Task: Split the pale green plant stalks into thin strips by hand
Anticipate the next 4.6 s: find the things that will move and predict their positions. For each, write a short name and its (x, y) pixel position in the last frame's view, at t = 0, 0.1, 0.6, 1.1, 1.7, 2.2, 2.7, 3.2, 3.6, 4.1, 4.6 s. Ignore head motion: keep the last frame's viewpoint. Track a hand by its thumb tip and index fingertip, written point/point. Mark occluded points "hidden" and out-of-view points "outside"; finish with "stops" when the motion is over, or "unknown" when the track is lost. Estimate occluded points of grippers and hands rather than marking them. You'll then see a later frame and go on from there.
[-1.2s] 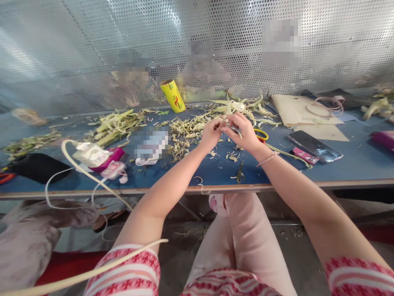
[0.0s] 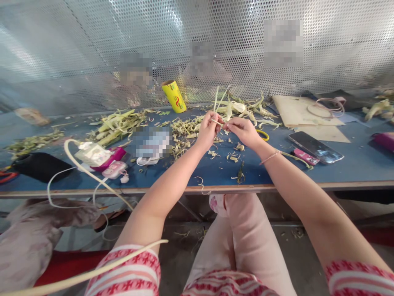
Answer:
thin pale green stalk strips: (219, 120) (219, 120) (222, 117) (222, 119) (218, 117) (220, 118) (228, 120) (222, 119) (223, 124) (224, 120) (223, 125)
left hand: (218, 112)/(219, 119) (219, 112)/(221, 121) (223, 114)/(225, 118) (221, 113)/(222, 120) (211, 110)/(217, 112) (214, 111)/(223, 110) (229, 123)/(232, 119) (221, 115)/(223, 119) (221, 116)/(222, 122) (223, 123)/(224, 120) (225, 122)/(225, 119)
right hand: (227, 125)/(224, 129) (227, 124)/(224, 129) (231, 121)/(228, 122) (228, 126)/(225, 125) (232, 127)/(230, 126) (225, 124)/(224, 121) (229, 115)/(233, 124) (228, 119)/(231, 126) (230, 122)/(232, 131) (227, 120)/(225, 123) (222, 127)/(225, 125)

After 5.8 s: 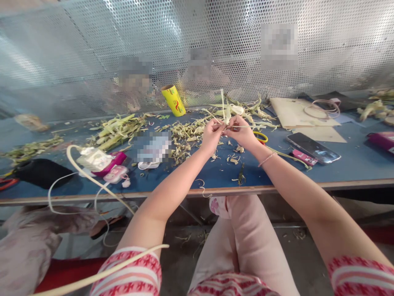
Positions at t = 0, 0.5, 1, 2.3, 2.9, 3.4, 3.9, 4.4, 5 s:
right hand: (221, 132)/(231, 127) (224, 125)/(232, 126) (227, 126)/(225, 126) (229, 120)/(226, 126) (230, 122)/(236, 113) (229, 129)/(220, 120) (220, 138)/(218, 139) (220, 141)/(218, 135) (223, 127)/(224, 134)

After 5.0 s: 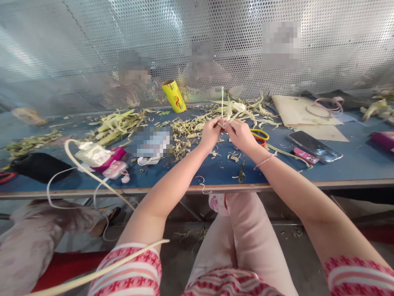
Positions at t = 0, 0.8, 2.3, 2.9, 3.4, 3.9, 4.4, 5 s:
thin pale green stalk strips: (222, 123) (226, 122) (226, 122) (227, 128) (228, 128) (228, 127) (230, 124) (229, 128)
left hand: (225, 120)/(229, 122) (227, 119)/(229, 125) (228, 120)/(228, 125) (231, 124)/(230, 129) (232, 128)/(231, 132) (230, 125)/(233, 128) (230, 125)/(230, 126) (231, 129)/(231, 126)
right hand: (225, 124)/(224, 131) (225, 122)/(228, 125) (229, 117)/(229, 116) (227, 122)/(231, 122) (227, 124)/(233, 124) (228, 122)/(228, 117) (230, 121)/(227, 120) (225, 125)/(225, 123)

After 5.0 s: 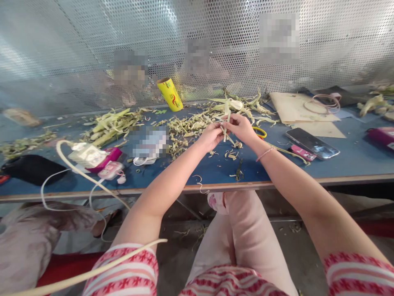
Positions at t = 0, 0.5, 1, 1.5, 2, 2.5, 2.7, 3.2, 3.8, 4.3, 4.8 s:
thin pale green stalk strips: (226, 127) (228, 127) (229, 124) (233, 125) (234, 127) (233, 125) (233, 125) (233, 125) (232, 124) (230, 123) (228, 122)
right hand: (222, 124)/(222, 122) (224, 118)/(226, 122) (225, 116)/(227, 117) (226, 118)/(231, 118) (230, 113)/(232, 116) (227, 117)/(229, 115) (229, 116)/(231, 115) (230, 115)/(232, 116) (226, 119)/(231, 114) (225, 119)/(230, 117) (229, 114)/(226, 118)

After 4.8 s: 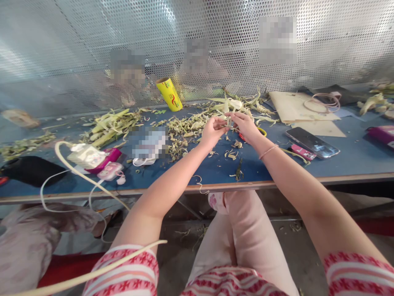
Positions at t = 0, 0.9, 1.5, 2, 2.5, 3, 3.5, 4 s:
left hand: (231, 128)/(222, 122) (232, 126)/(227, 123) (220, 114)/(221, 126) (223, 115)/(220, 127) (210, 109)/(212, 121) (214, 113)/(215, 123) (223, 117)/(219, 124) (221, 121)/(219, 122)
right hand: (229, 114)/(225, 118) (238, 110)/(233, 112) (227, 118)/(224, 121) (228, 117)/(233, 124) (231, 114)/(230, 119) (227, 118)/(227, 124) (224, 124)/(222, 125) (227, 118)/(227, 122)

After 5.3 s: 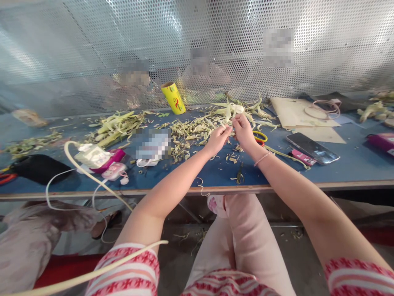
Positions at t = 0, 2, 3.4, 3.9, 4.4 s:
thin pale green stalk strips: (231, 123) (227, 122) (220, 123) (224, 121) (224, 122)
left hand: (233, 124)/(228, 135) (227, 122)/(227, 127) unknown
right hand: (231, 118)/(234, 122) (226, 118)/(231, 121) (222, 120)/(228, 126) (227, 119)/(227, 123) (230, 116)/(230, 121)

